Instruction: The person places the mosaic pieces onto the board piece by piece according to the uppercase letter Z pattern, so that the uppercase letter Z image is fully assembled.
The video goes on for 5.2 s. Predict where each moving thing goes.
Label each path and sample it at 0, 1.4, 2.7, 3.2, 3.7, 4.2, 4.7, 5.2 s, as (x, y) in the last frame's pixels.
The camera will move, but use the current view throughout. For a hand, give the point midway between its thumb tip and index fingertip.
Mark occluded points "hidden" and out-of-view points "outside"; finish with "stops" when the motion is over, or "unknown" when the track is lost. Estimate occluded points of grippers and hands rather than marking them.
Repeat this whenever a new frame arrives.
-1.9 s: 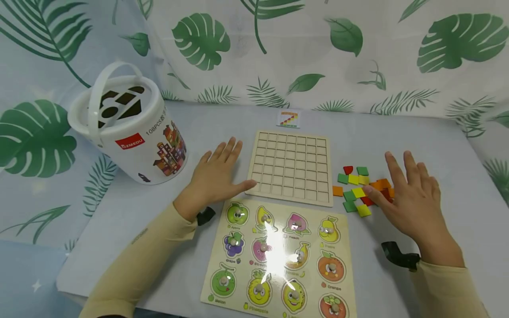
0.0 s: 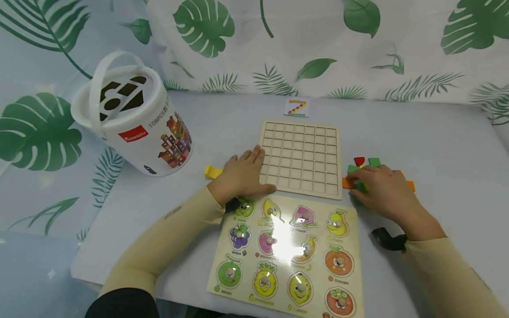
orange square tile: (347, 184) (346, 181) (287, 132) (279, 130) stops
right hand: (355, 186) (353, 183) (294, 132) (287, 128) (291, 129) (319, 138) (371, 156) (404, 177)

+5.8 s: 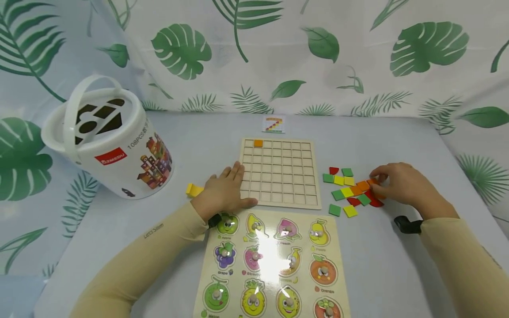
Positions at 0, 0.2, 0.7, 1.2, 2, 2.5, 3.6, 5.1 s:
orange square tile: (372, 182) (372, 182) (370, 181) (353, 169) (305, 152) (275, 145) (269, 145) (269, 145)
right hand: (379, 184) (378, 183) (376, 182) (360, 172) (311, 151) (282, 145) (295, 149) (369, 187)

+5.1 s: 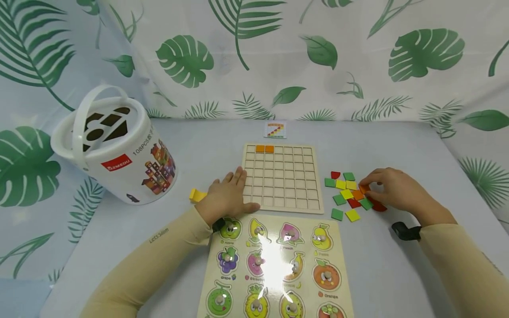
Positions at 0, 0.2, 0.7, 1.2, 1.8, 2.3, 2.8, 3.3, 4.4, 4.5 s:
orange square tile: (364, 188) (364, 188) (356, 180) (323, 163) (285, 150) (278, 149) stops
right hand: (369, 191) (369, 191) (360, 182) (330, 164) (293, 151) (284, 151) (285, 151) (303, 160) (359, 195) (361, 196)

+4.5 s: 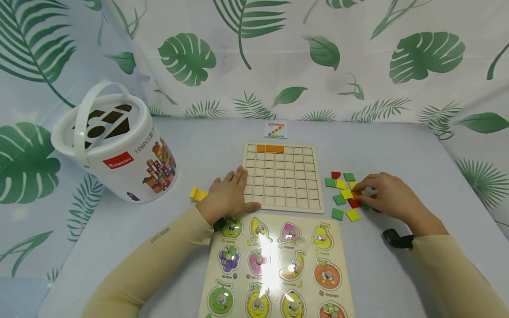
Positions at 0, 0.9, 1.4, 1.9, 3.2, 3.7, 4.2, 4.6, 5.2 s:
orange square tile: (357, 193) (357, 194) (346, 184) (323, 166) (289, 150) stops
right hand: (361, 196) (360, 197) (350, 188) (329, 170) (294, 151) (297, 152) (329, 165) (358, 183) (386, 197)

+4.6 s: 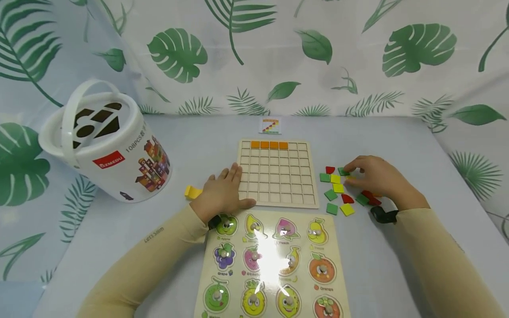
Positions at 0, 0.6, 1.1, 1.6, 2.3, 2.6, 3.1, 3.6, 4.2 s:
orange square tile: (376, 192) (375, 191) (376, 191) (375, 190) (374, 188) (360, 177) (314, 156) (296, 148) (292, 147)
right hand: (351, 178) (380, 191) (381, 194) (380, 193) (378, 192) (364, 182) (319, 158) (302, 148) (298, 147)

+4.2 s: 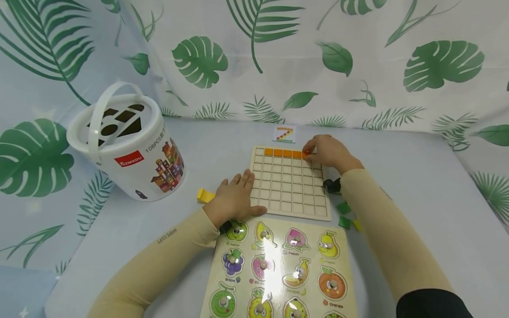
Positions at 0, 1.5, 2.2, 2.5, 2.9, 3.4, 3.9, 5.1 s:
yellow square tile: (366, 193) (366, 193) (364, 193) (363, 192) (346, 184) (320, 171) (309, 163) (307, 162)
right hand: (312, 156) (371, 197) (370, 196) (368, 195) (353, 186) (328, 171) (316, 163) (320, 163)

